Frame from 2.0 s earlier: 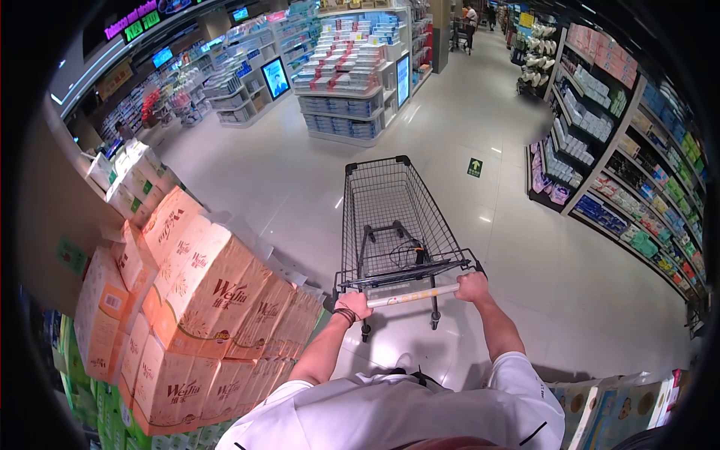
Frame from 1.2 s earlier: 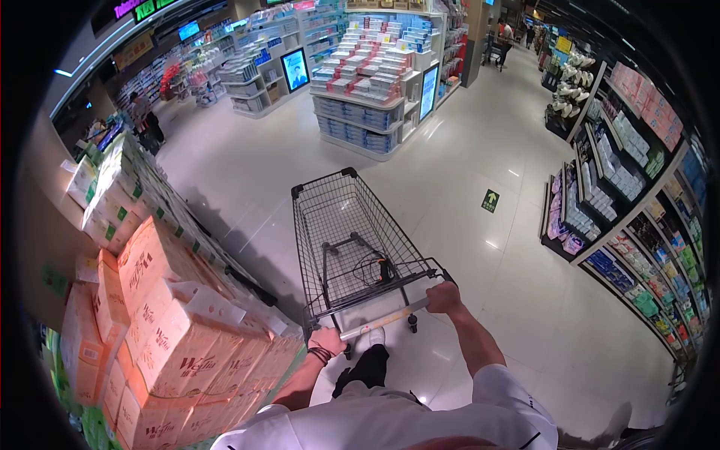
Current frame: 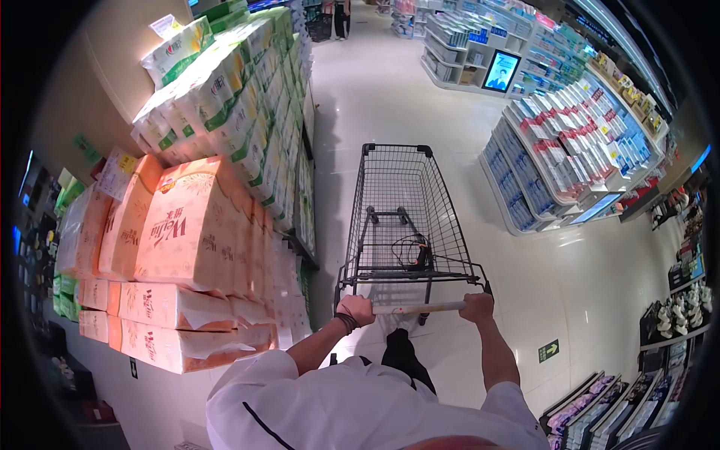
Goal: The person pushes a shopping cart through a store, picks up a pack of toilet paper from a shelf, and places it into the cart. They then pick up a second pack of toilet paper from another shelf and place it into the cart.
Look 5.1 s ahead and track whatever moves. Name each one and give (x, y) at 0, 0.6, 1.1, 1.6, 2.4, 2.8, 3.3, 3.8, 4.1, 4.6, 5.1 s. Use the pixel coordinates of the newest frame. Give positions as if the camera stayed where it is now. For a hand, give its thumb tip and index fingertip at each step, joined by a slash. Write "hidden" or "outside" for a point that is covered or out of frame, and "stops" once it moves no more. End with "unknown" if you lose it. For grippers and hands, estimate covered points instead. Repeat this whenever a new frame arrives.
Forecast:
black wire shopping cart: (405, 223) (402, 133) (395, 103) (384, 78) (381, 54) (379, 43) (372, 34) (362, 33) (354, 28) (342, 20) (339, 19)
left hand: (371, 315)/(364, 312) (371, 212)/(363, 214) (368, 173)/(362, 176) (361, 131)/(355, 133) (364, 93)/(360, 96) (366, 77)/(362, 79) (357, 60)/(354, 62) (347, 56)/(344, 58) (340, 50)/(337, 52) (333, 41)/(330, 43) (351, 38)/(350, 40)
right hand: (465, 307)/(468, 305) (452, 204)/(453, 201) (440, 166)/(442, 164) (424, 127)/(426, 125) (418, 95)/(419, 94) (413, 76)/(413, 76) (397, 58)/(399, 58) (386, 52)/(386, 51) (376, 46)/(377, 46) (367, 39)/(368, 39) (376, 34)/(376, 34)

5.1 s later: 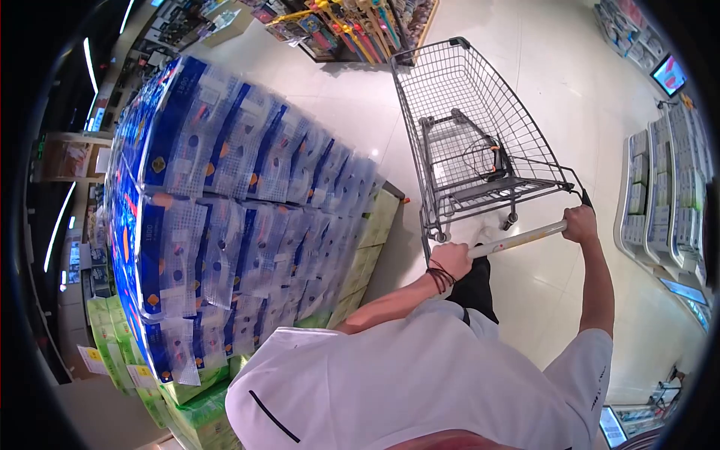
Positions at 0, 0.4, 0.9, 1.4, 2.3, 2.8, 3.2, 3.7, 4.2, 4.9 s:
black wire shopping cart: (470, 137) (446, 96) (377, 78) (330, 64) (277, 72) (265, 72) stops
blue toilet paper pack with gold emblem: (169, 124) (169, 124) (169, 124) (169, 124) (169, 124) (169, 124) (169, 124) (169, 124) (164, 111) (144, 115)
left hand: (469, 258)/(462, 256) (503, 189)/(493, 193) (431, 148)/(425, 153) (392, 109)/(387, 115) (318, 89)/(314, 93) (298, 92)/(282, 91) (339, 115)/(334, 121) (225, 67)/(220, 99) (201, 77)/(185, 100) (120, 76)/(108, 115)
right hand: (567, 224)/(568, 222) (556, 125)/(554, 121) (481, 74)/(480, 72) (432, 44)/(430, 43) (334, 57)/(336, 60) (315, 68)/(314, 71) (251, 88)/(251, 90) (155, 90)/(152, 99) (158, 84)/(153, 96) (122, 76)/(118, 88)

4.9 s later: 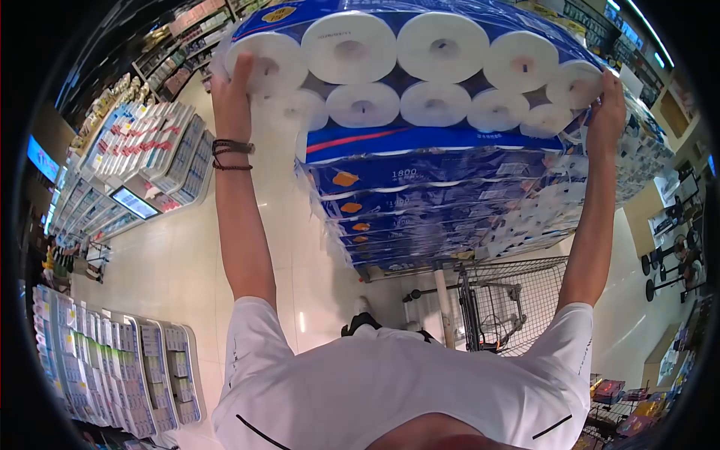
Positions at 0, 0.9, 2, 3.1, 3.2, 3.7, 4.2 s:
blue toilet paper pack with gold emblem: (416, 67) (418, 134) (426, 141) (419, 161) (437, 189) (507, 308) (514, 307)
left hand: (242, 54)/(246, 48) (225, 135)/(234, 120) (231, 142)/(228, 127) (235, 151)/(218, 137) (223, 169)/(198, 154) (475, 297)/(499, 248) (521, 330)/(553, 330)
right hand: (609, 74)/(599, 66) (631, 162)/(628, 117) (626, 167)/(626, 124) (628, 173)/(619, 136) (633, 205)/(626, 172) (580, 331)/(581, 316) (525, 318)/(517, 310)

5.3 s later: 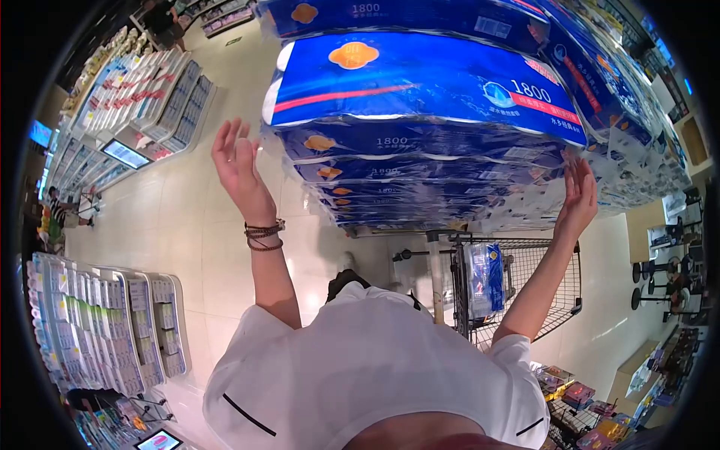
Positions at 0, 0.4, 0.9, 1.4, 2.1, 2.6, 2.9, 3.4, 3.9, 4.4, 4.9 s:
blue toilet paper pack with orange emblem: (422, 99) (420, 98) (401, 106) (404, 107) (429, 121) (432, 121) (419, 113) (417, 81) (412, 142) (439, 176) (517, 266)
left hand: (243, 139)/(226, 123) (320, 136)/(293, 111) (200, 172)/(196, 113) (191, 159)/(203, 111) (190, 157)/(201, 113) (191, 158)/(200, 111) (194, 154)/(204, 122) (227, 102)/(229, 87) (254, 75)/(266, 85) (238, 146)/(240, 130) (533, 286)/(575, 264)
right hand: (591, 176)/(584, 161) (579, 159)/(572, 147) (623, 170)/(621, 140) (617, 174)/(616, 139) (615, 179)/(612, 144) (615, 179)/(613, 145) (613, 174)/(613, 143) (640, 173)/(629, 116) (585, 120)/(574, 109) (608, 177)/(592, 154) (580, 307)/(579, 298)

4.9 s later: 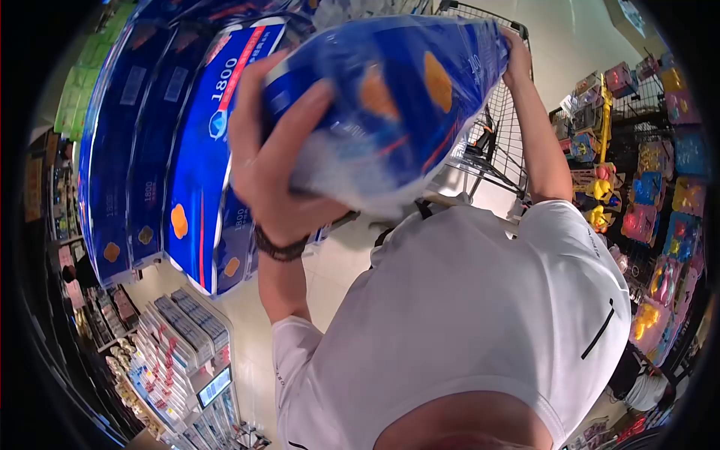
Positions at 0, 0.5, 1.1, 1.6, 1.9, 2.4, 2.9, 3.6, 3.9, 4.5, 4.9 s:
black wire shopping cart: (484, 129) (484, 129) (466, 65) (400, 58) (391, 38) (439, 4) outside (466, 95) (426, 261) (396, 411) (423, 443)
blue toilet paper pack with orange emblem: (382, 107) (443, 87) (419, 66) stops
left hand: (351, 135)/(295, 80) (457, 118)/(481, 95) (414, 187)/(406, 175) (408, 171)/(382, 173) (419, 158)/(390, 148) (417, 104)/(412, 98) (435, 74)/(431, 71) (430, 147)/(427, 139) (418, 218)/(415, 209) (396, 318)/(391, 310) (396, 365)/(391, 358)
right hand: (506, 30)/(495, 26) (475, 147)/(474, 144) (504, 202)/(507, 204) (474, 201)/(489, 218) (476, 190)/(499, 192) (505, 141)/(514, 142) (522, 108)/(529, 108) (517, 183)/(527, 179) (503, 246)/(513, 240) (472, 335)/(481, 329) (468, 370)/(475, 365)

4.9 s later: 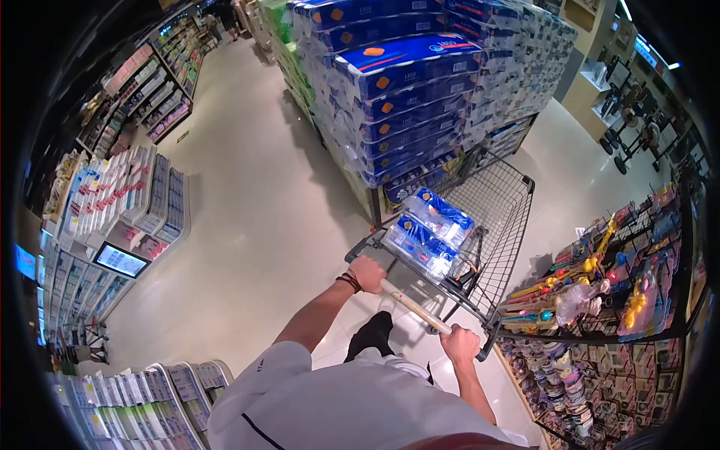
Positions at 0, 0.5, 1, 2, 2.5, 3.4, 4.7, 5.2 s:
black wire shopping cart: (456, 242) (417, 293) (360, 307) (268, 260) (242, 221) (239, 146) (233, 103) (231, 98)
left hand: (376, 287)/(375, 280) (349, 376)/(344, 372) (346, 419)/(334, 415) (282, 364)/(279, 365) (251, 311)/(250, 312) (236, 215)/(233, 215) (227, 146)/(225, 149) (226, 136)/(225, 138)
right hand: (446, 333)/(453, 334) (429, 394)/(437, 393) (415, 406)/(427, 402) (345, 330)/(352, 326) (307, 280)/(316, 275) (283, 182)/(289, 179) (264, 122)/(270, 120) (261, 111)/(267, 110)

